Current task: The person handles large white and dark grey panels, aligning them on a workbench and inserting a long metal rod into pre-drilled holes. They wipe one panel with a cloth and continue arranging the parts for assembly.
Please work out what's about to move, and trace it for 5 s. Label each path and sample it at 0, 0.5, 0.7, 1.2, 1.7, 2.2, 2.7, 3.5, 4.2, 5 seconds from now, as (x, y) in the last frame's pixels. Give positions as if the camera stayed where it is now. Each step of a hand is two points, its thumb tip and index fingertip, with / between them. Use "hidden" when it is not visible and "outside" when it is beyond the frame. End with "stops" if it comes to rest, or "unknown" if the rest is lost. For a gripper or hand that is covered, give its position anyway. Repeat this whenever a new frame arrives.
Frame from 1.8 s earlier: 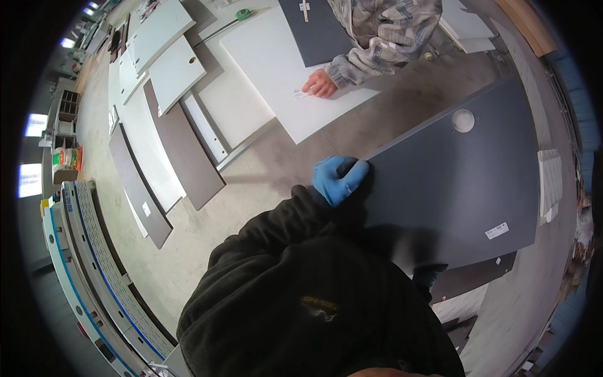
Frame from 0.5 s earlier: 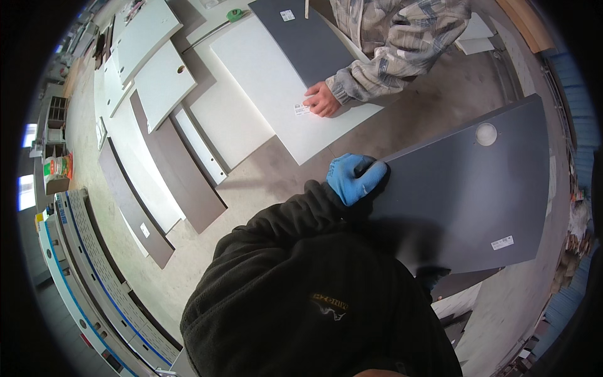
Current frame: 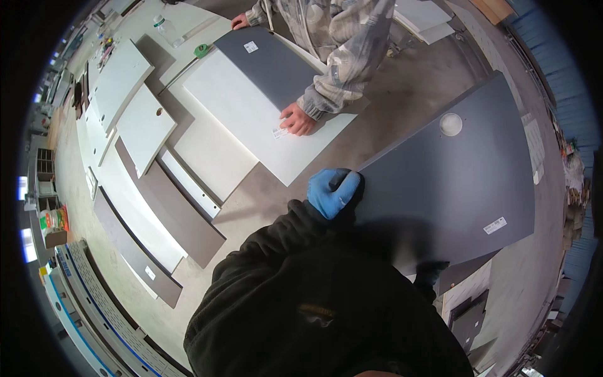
large dark grey panel with hinge holes: (439, 190) (442, 194) (442, 192) (437, 184) (434, 183) (408, 152) (396, 128) (437, 74) (460, 42) (429, 41)
left hand: (356, 178)/(354, 191) (358, 178)/(356, 188) (355, 176)/(354, 185) (350, 172)/(349, 183) (343, 166)/(341, 179) (300, 158)/(305, 172) (296, 150)/(300, 157) (353, 77)/(345, 68) (401, 19)/(397, 19) (394, 48)/(395, 54)
right hand: (451, 255)/(442, 245) (450, 256)/(441, 244) (449, 256)/(441, 245) (446, 260)/(438, 246) (441, 264)/(435, 248) (444, 248)/(435, 241) (446, 224)/(436, 225) (477, 144)/(467, 149) (486, 103)/(478, 107) (474, 85)/(470, 87)

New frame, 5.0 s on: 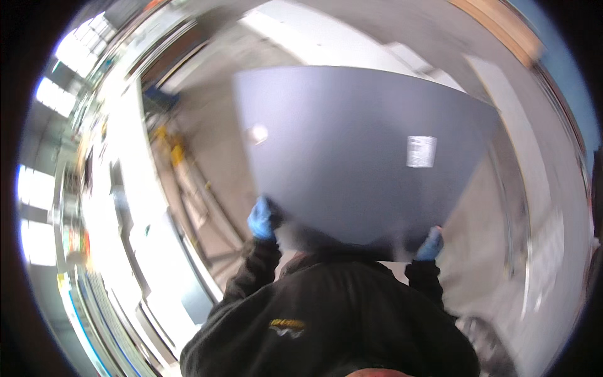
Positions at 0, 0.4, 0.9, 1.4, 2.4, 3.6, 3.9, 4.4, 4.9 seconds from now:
large dark grey panel with hinge holes: (353, 162) (334, 153) (269, 219) (248, 275) (182, 65) (202, 4) outside outside outside
left hand: (265, 201)/(271, 207) (270, 217)/(284, 223) (308, 307)/(326, 297) (332, 337)/(341, 321) (161, 110)/(170, 112) (179, 19)/(183, 22) (189, 9)/(192, 11) outside outside
right hand: (437, 229)/(432, 228) (439, 173)/(444, 168) (350, 117)/(345, 112) (288, 134)/(284, 141) (237, 30)/(242, 37) outside outside outside outside

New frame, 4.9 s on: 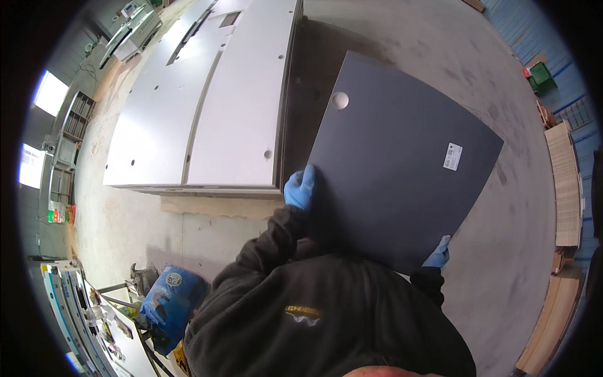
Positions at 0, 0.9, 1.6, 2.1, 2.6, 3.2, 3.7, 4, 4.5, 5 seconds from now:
large dark grey panel with hinge holes: (391, 166) (364, 9) outside outside outside outside stops
left hand: (310, 168)/(310, 176) (323, 8)/(319, 18) outside outside outside outside outside stops
right hand: (448, 235)/(440, 234) (412, 30)/(404, 36) outside outside outside outside outside outside outside outside

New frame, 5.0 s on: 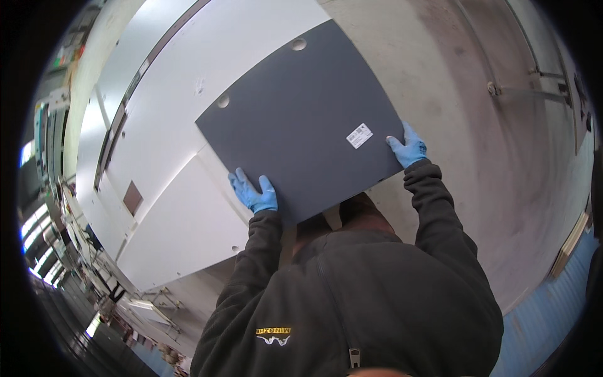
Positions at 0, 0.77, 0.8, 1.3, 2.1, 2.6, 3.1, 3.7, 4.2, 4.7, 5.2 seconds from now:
large dark grey panel with hinge holes: (300, 124) (306, 123) (306, 123) (306, 124) (308, 124) (310, 124) (311, 123) (308, 126) (316, 128) (313, 126) (322, 134)
left hand: (263, 177)/(238, 170) (243, 166)/(224, 170) (243, 166)/(225, 170) (242, 170)/(222, 173) (247, 174)/(224, 179) (248, 174)/(225, 179) (249, 174)/(225, 180) (251, 174)/(229, 178) (250, 171)/(226, 176) (250, 163)/(227, 166) (301, 217)/(293, 186)
right hand: (389, 137)/(401, 120) (390, 150)/(403, 131) (390, 149)/(403, 131) (390, 150)/(402, 133) (391, 152)/(403, 132) (392, 151)/(403, 134) (386, 115)/(396, 103) (361, 70)/(362, 69) (401, 120)/(400, 112) (402, 136)/(398, 130) (403, 129)/(400, 124)

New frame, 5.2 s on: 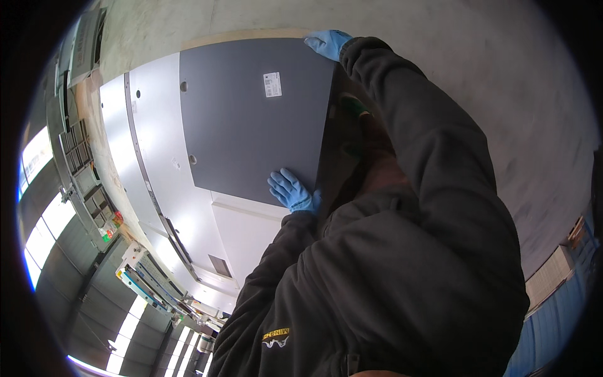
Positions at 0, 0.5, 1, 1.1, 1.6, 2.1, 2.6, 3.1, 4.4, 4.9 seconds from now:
large dark grey panel with hinge holes: (253, 117) (252, 117) (253, 116) (253, 116) (250, 115) (252, 114) (251, 114) (251, 113) (245, 111) (238, 111)
left hand: (318, 186)/(282, 169) (316, 186)/(280, 170) (318, 185)/(281, 171) (317, 185)/(282, 171) (321, 173)/(285, 158) (322, 169)/(286, 154) (322, 171)/(287, 155) (323, 172)/(287, 155) (332, 179)/(300, 161) (335, 178)/(305, 161)
right hand: (305, 41)/(306, 39) (306, 41)/(305, 38) (305, 42)/(304, 37) (305, 42)/(304, 37) (324, 69)/(334, 73) (323, 70)/(335, 74) (327, 53)/(335, 40) (331, 55)/(334, 43) (266, 56)/(255, 29) (218, 53)/(223, 44)

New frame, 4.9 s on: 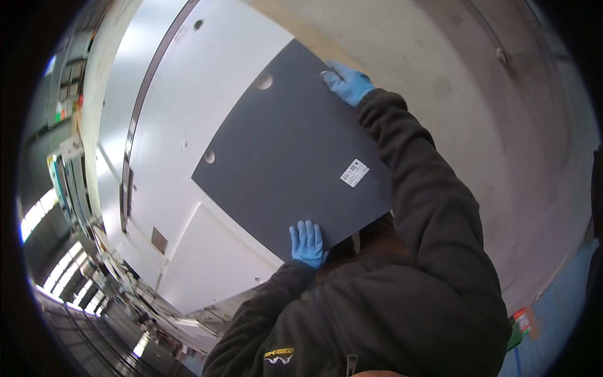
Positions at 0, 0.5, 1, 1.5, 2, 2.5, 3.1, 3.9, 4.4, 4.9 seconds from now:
large dark grey panel with hinge holes: (297, 153) (303, 164) (302, 159) (293, 162) (286, 163) (286, 174) stops
left hand: (328, 249)/(316, 225) (325, 239)/(322, 221) (329, 249)/(296, 243) (306, 247)/(312, 244) (312, 244)/(316, 240) (298, 255)/(312, 241) (313, 263)/(330, 251) (301, 261)/(309, 251) (334, 287)/(345, 279) (315, 279)/(324, 270)
right hand: (324, 75)/(330, 63) (341, 63)/(344, 56) (332, 65)/(337, 43) (271, 224)/(260, 206) (257, 208)/(233, 201) (295, 246)/(274, 234) (321, 246)/(298, 233) (320, 239)/(295, 231) (246, 156)/(231, 135) (311, 277)/(303, 278)

